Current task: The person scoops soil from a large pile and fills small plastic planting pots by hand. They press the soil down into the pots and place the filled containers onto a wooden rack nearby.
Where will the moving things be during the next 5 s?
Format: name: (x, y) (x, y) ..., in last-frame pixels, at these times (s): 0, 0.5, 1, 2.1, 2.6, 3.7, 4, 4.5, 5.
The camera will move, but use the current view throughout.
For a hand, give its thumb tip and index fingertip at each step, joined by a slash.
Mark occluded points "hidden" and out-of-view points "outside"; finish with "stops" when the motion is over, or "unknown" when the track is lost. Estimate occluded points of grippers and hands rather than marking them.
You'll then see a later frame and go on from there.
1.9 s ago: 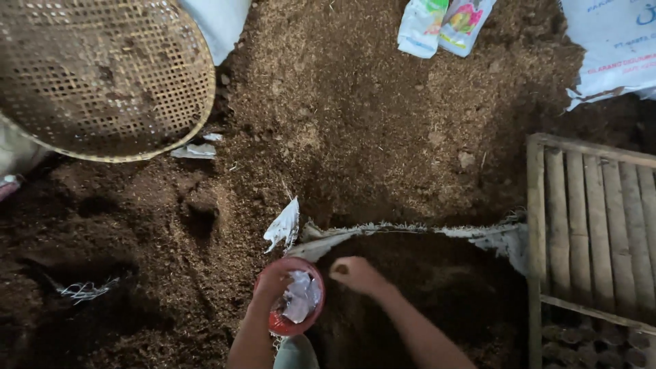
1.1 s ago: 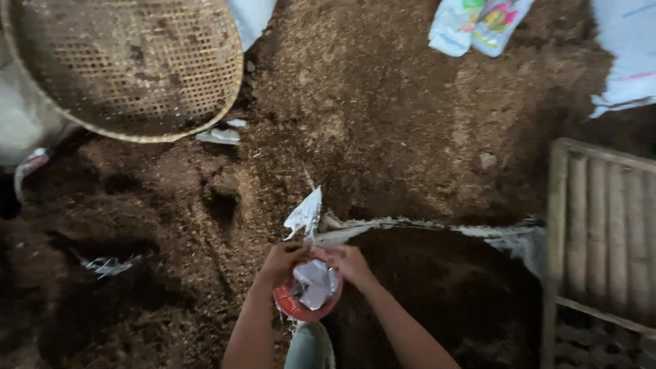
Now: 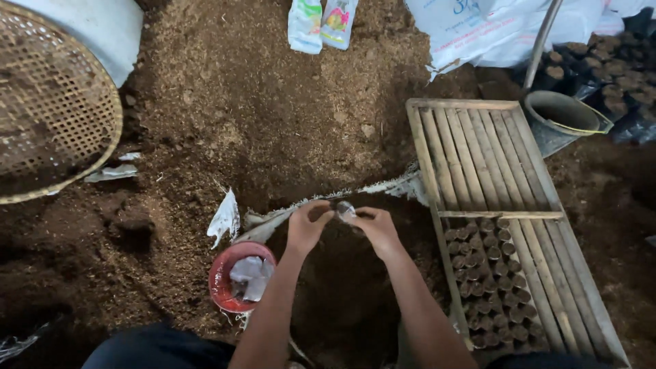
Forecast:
small clear plastic planting bag: (345, 211) (340, 210) (335, 205) (328, 206) (331, 209) (305, 237) (306, 230) (313, 224) (313, 226)
left hand: (332, 210)/(330, 204) (338, 213)/(336, 206) (327, 208)/(328, 205) (325, 209)/(327, 203) (331, 212)/(329, 203) (307, 241)/(305, 232) (307, 234)/(306, 224) (314, 226)/(314, 220) (315, 227)/(316, 223)
right hand: (343, 217)/(347, 215) (334, 211)/(337, 211) (337, 208)/(339, 207) (330, 206)/(332, 206) (334, 207)/(337, 202) (329, 231)/(341, 213) (322, 249)/(326, 231) (370, 224)/(367, 219) (331, 236)/(325, 232)

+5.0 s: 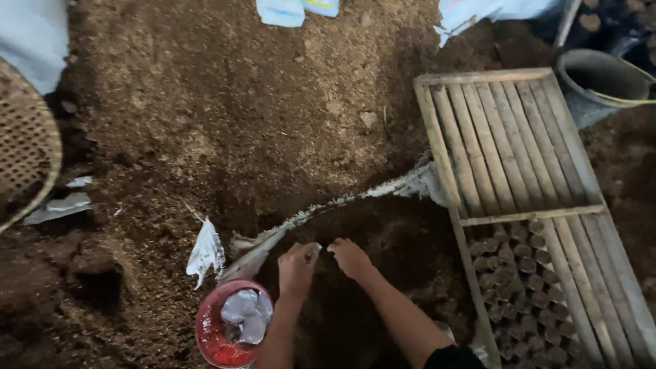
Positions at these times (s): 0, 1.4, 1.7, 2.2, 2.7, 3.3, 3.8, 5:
small clear plastic planting bag: (314, 252) (336, 272) (340, 279) (333, 273) (340, 274) (326, 272) (326, 275) (338, 274)
left hand: (317, 253)/(317, 249) (335, 284)/(341, 283) (340, 291)/(340, 289) (330, 283)/(336, 282) (332, 280)/(339, 280) (325, 277)/(327, 272) (325, 284)/(327, 271) (338, 287)/(339, 275)
right hand: (336, 256)/(329, 250) (364, 234)/(352, 257) (365, 241)/(354, 263) (339, 286)/(340, 262) (339, 282)/(337, 271) (328, 300)/(343, 280) (350, 249)/(353, 259) (358, 230)/(355, 248)

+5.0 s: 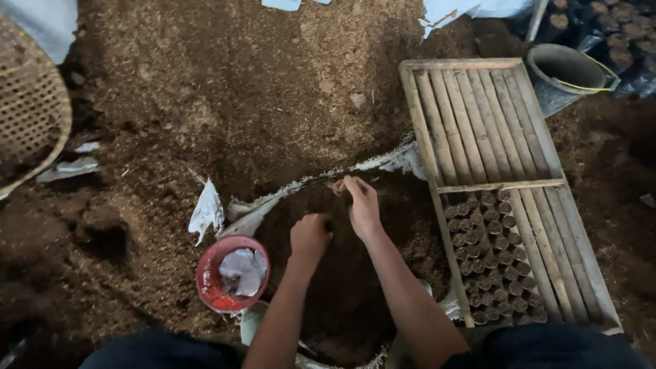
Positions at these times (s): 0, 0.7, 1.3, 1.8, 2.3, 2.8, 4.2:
small clear plastic planting bag: (328, 225) (322, 225) (326, 225) (333, 222) (329, 222) (324, 218) (333, 206)
left hand: (328, 236)/(329, 227) (326, 233)/(324, 220) (315, 230)/(321, 229) (320, 233)/(327, 230) (322, 227)/(330, 220) (325, 220)/(326, 220) (329, 205)/(328, 201)
right hand: (346, 177)/(343, 193) (332, 249)/(339, 241) (324, 223)/(316, 212) (328, 226)/(325, 219) (331, 221)/(327, 216) (331, 215)/(329, 208) (343, 208)/(342, 200)

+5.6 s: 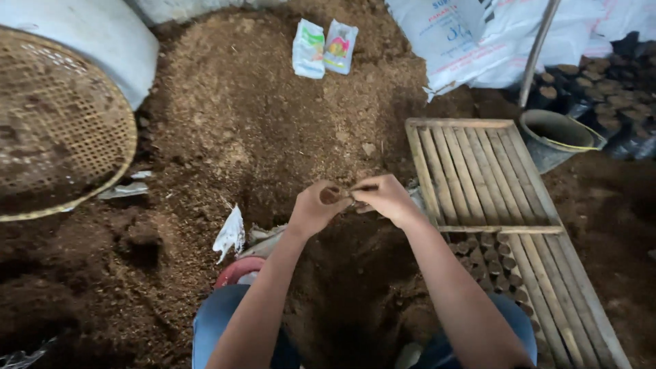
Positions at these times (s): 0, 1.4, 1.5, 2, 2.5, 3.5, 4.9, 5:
small clear plastic planting bag: (346, 195) (359, 200) (358, 198) (356, 197) (355, 203) (348, 209) (339, 212) (341, 209)
left hand: (352, 201)/(339, 194) (354, 196)/(356, 196) (352, 195)/(355, 195) (347, 193)/(350, 192) (348, 198)/(352, 198) (341, 207)/(343, 205) (331, 204)/(331, 201) (337, 208)/(335, 203)
right hand: (351, 196)/(352, 191) (354, 194)/(354, 190) (357, 193)/(360, 188) (359, 197)/(362, 191) (343, 200)/(344, 194) (339, 204)/(341, 199) (334, 209)/(335, 205) (335, 208)/(337, 205)

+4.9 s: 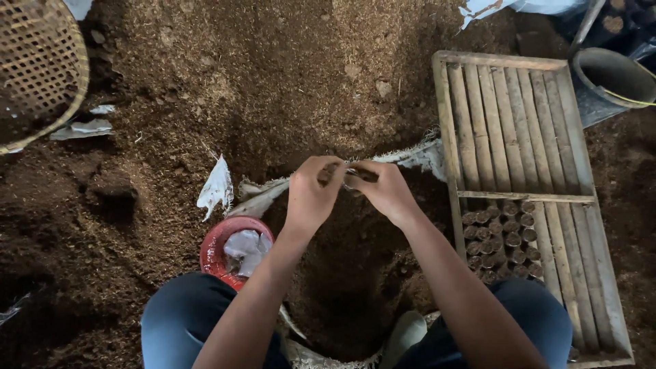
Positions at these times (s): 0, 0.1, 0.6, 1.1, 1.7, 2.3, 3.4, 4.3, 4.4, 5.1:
small clear plastic planting bag: (348, 177) (351, 174) (347, 174) (346, 173) (351, 184) (353, 177) (344, 171) (339, 170) stops
left hand: (339, 167)/(339, 162) (346, 173)/(344, 165) (337, 172)/(340, 168) (339, 176)/(343, 171) (343, 178)/(345, 180) (342, 174)/(344, 171) (333, 170)/(333, 167) (337, 171)/(336, 162) stops
right hand: (342, 175)/(344, 167) (343, 173)/(346, 166) (355, 168)/(354, 164) (350, 171)/(348, 165) (340, 181)/(343, 173) (345, 174)/(347, 160) (354, 167)/(354, 164) (344, 172)/(348, 159) (347, 167)/(346, 164) (341, 168)/(341, 168)

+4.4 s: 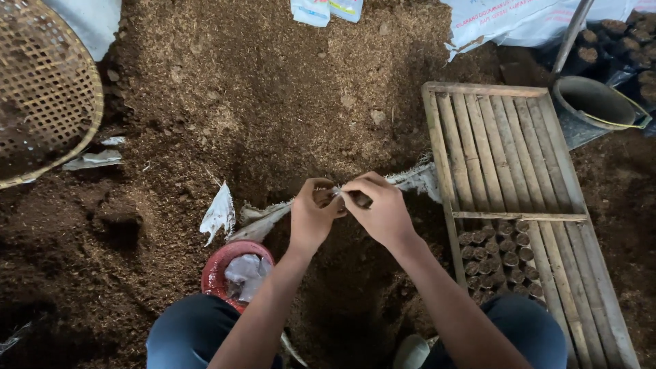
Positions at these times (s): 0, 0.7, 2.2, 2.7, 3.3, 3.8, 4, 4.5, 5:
left hand: (340, 197)/(335, 185) (334, 193)/(337, 187) (333, 193)/(334, 174) (336, 192)/(337, 180) (364, 211)/(349, 177) (344, 201)/(340, 179) stops
right hand: (344, 192)/(344, 189) (339, 192)/(339, 193) (346, 194)/(347, 195) (341, 191)/(340, 187) (361, 182)/(362, 180) (345, 201)/(348, 197) (348, 196)/(347, 193) (356, 184)/(350, 182) (347, 204)/(344, 201)

